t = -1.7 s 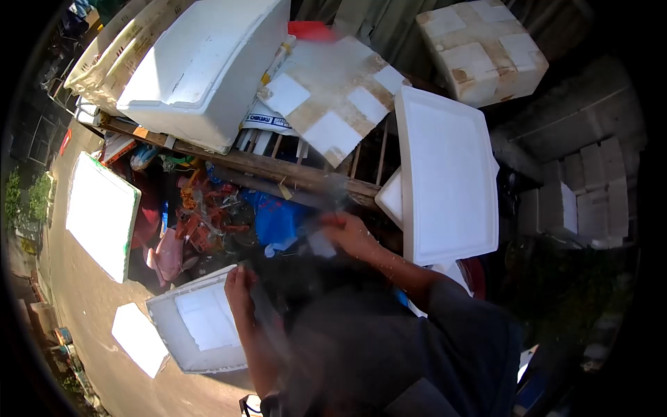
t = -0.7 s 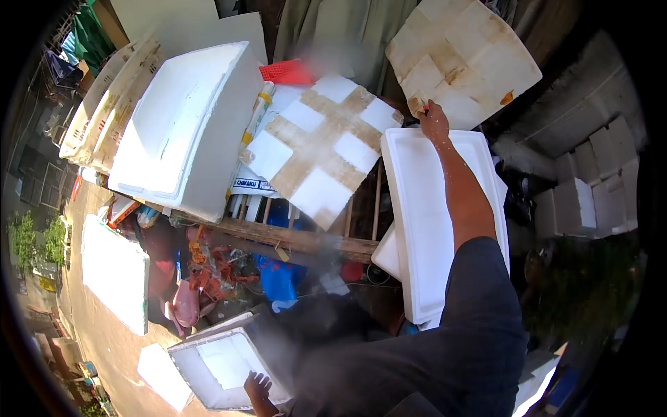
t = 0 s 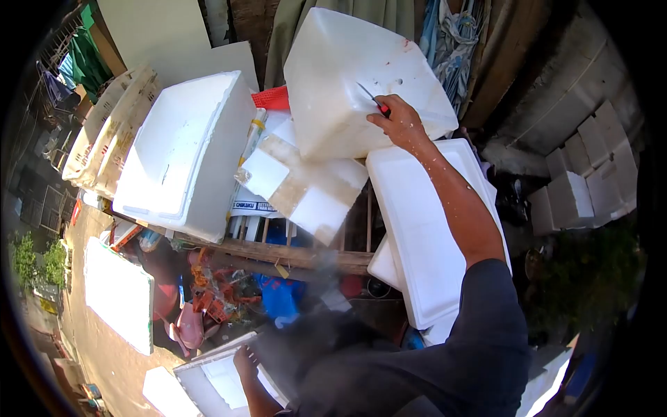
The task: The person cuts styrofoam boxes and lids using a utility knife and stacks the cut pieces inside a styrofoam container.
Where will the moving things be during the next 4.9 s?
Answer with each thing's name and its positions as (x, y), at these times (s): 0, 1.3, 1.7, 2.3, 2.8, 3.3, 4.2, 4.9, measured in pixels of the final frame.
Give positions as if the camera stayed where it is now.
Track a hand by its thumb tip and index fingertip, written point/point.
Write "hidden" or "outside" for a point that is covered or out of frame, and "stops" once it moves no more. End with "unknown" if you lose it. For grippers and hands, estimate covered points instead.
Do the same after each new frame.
red and black utility knife: (379, 105) (410, 329) (470, 287) (460, 286) (453, 304) (478, 286) (427, 361) (427, 328)
stained styrofoam box: (363, 85) (287, 240) (274, 224) (290, 147) (290, 147) (290, 147) (290, 147) (290, 155)
white styrofoam lid: (432, 229) (432, 229) (478, 249) (484, 254) (476, 246) (435, 202) (427, 204) (427, 204)
white styrofoam lid: (386, 263) (386, 263) (386, 263) (386, 263) (420, 241) (408, 207) (406, 264) (406, 264)
left hand: (242, 346)/(247, 347) (205, 319)/(196, 297) (217, 316)/(203, 295) (364, 281)/(359, 277) (405, 251)/(392, 248) (350, 240)/(345, 230) (314, 271)/(317, 265) (243, 193)/(208, 186)
right hand: (373, 119)/(379, 104) (388, 330)/(389, 319) (461, 282)/(463, 277) (453, 288)/(458, 279) (446, 306)/(451, 293) (479, 290)/(474, 275) (421, 358)/(420, 360) (418, 330)/(417, 332)

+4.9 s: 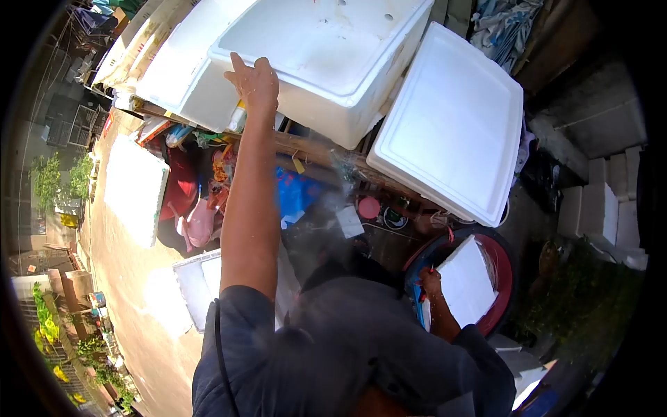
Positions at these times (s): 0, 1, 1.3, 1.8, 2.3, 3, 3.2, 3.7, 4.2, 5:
red and black utility knife: (431, 271) (415, 260) (417, 257) (420, 249) (424, 238) (393, 294) (411, 302) (454, 320) (494, 334) (418, 272)
stained styrofoam box: (328, 52) (310, 64) (305, 147) (286, 177) (287, 188) (282, 238) (314, 266) (417, 299) (449, 300) (452, 308)
left hand: (268, 63)/(235, 56) (176, 166)/(161, 141) (165, 219)/(150, 188) (188, 230)/(174, 204) (192, 236)/(179, 212) (190, 272)/(167, 242) (228, 326)/(198, 297) (380, 316)/(381, 283) (425, 292)/(432, 265) (422, 291)/(426, 266)
right hand: (422, 270)/(421, 272) (407, 260)/(408, 268) (395, 262)/(394, 269) (391, 271)/(387, 276) (412, 242)/(413, 235) (384, 290)/(384, 285) (400, 313)/(401, 307) (462, 353)/(457, 345) (493, 332)/(488, 331) (416, 267)/(418, 271)

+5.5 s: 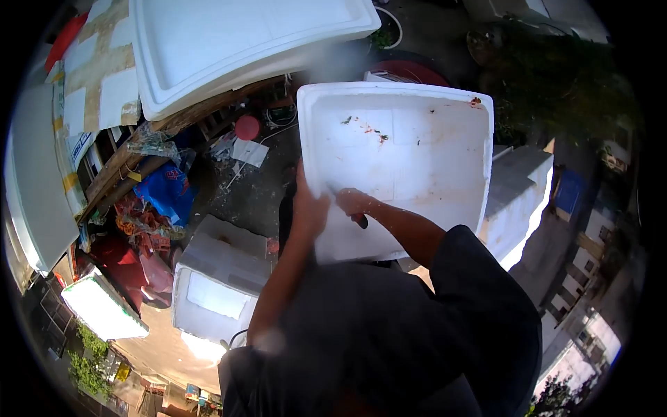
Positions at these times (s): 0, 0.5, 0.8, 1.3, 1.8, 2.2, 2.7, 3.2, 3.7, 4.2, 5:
red and black utility knife: (352, 208) (433, 129) (432, 157) (427, 172) (409, 127) (333, 130) (358, 129) (352, 119) (427, 126) (340, 142) (340, 127)
right hand: (351, 213)/(351, 210) (426, 137)/(432, 137) (424, 165)/(427, 163) (419, 168)/(419, 172) (417, 118)/(413, 117) (336, 117)/(334, 118) (358, 136)/(363, 132) (351, 121)/(353, 118) (421, 128)/(424, 126) (334, 127)/(332, 135) (330, 106)/(327, 110)

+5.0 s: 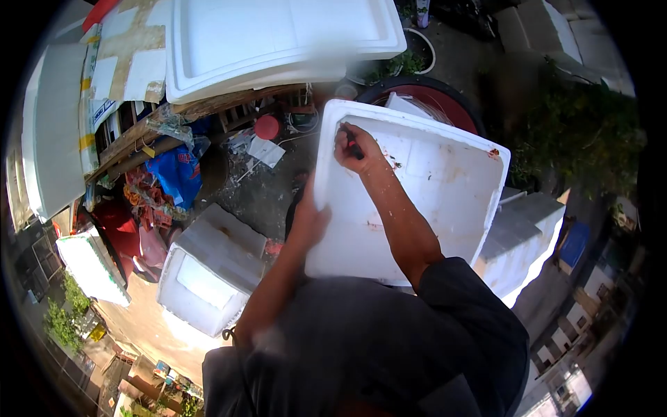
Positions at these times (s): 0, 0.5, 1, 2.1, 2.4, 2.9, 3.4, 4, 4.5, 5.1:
red and black utility knife: (352, 144) (376, 208) (404, 205) (445, 162) (473, 170) (516, 260) (506, 254) (397, 206) (371, 151) (395, 196)
stained styrofoam box: (406, 196) (410, 203) (423, 205) (428, 200) (426, 204) (439, 193) (457, 195) (417, 215) (416, 199) (405, 212)
left hand: (326, 205)/(313, 171) (332, 208)/(310, 173) (462, 151)/(462, 117) (449, 151)/(441, 135) (450, 151)/(441, 136) (465, 135)/(450, 108) (399, 217)/(384, 193) (360, 172)/(343, 149) (356, 165)/(345, 150) (332, 183)/(325, 173)
right hand: (346, 122)/(343, 125) (382, 189)/(372, 197) (415, 192)/(406, 194) (453, 153)/(454, 156) (485, 160)/(486, 162) (536, 252)/(529, 246) (520, 247)/(511, 243) (395, 195)/(395, 199) (367, 147)/(370, 150) (388, 196)/(395, 194)

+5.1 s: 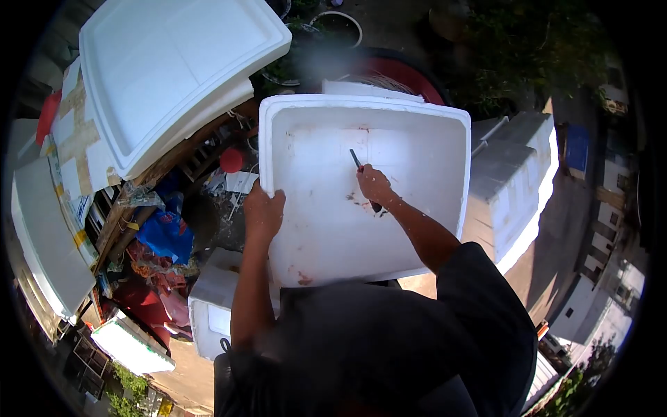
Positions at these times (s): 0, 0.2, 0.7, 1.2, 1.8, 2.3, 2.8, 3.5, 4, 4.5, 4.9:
red and black utility knife: (364, 176) (391, 161) (408, 152) (413, 212) (388, 150) (296, 152) (321, 155) (385, 131) (305, 165) (303, 152) (293, 147)
stained styrofoam box: (365, 190) (356, 196) (355, 192) (354, 194) (355, 193) (354, 191) (351, 188) (351, 192) (351, 186) stops
left hand: (280, 192)/(272, 185) (275, 202)/(264, 196) (275, 202)/(264, 196) (277, 202)/(266, 189) (278, 203)/(267, 192) (275, 207)/(263, 194) stops
right hand: (357, 179)/(363, 175) (387, 165)/(393, 164) (402, 158)/(408, 156) (405, 212)/(408, 214) (389, 140)/(388, 139) (305, 136)/(302, 134) (321, 161)/(325, 158) (377, 135)/(380, 131) (300, 153)/(297, 160) (297, 139)/(292, 143) (284, 132)/(283, 135)

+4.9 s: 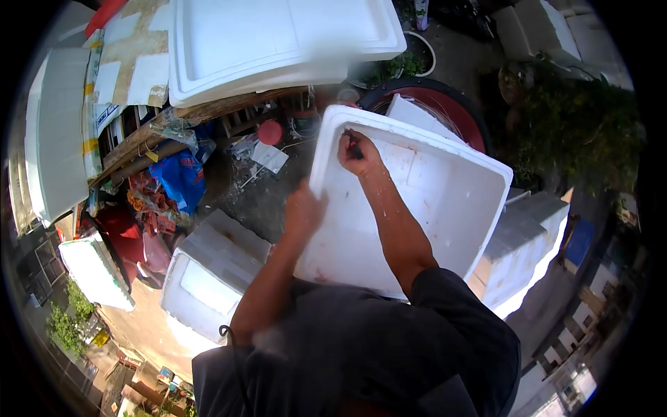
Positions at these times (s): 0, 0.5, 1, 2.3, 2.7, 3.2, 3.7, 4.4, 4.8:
red and black utility knife: (353, 146) (378, 208) (436, 203) (356, 154) (359, 141) (360, 136) (436, 127) (562, 165) (636, 191)
stained styrofoam box: (402, 203) (402, 207) (422, 183) (405, 200) (404, 194) (405, 203) (412, 222) (475, 248) (500, 178)
left hand: (324, 193)/(311, 182) (325, 192)/(313, 181) (351, 274)/(349, 266) (342, 170)/(332, 149) (340, 170)/(331, 150) (340, 174)/(328, 149) (348, 180)/(338, 152) (418, 220)/(403, 171) (447, 355)/(455, 333)
right hand: (350, 129)/(348, 132) (383, 177)/(362, 185) (441, 191)/(434, 193) (356, 139)/(350, 145) (356, 127)/(351, 130) (358, 118)/(353, 121) (426, 142)/(436, 122) (553, 163)/(564, 156) (626, 191)/(626, 188)

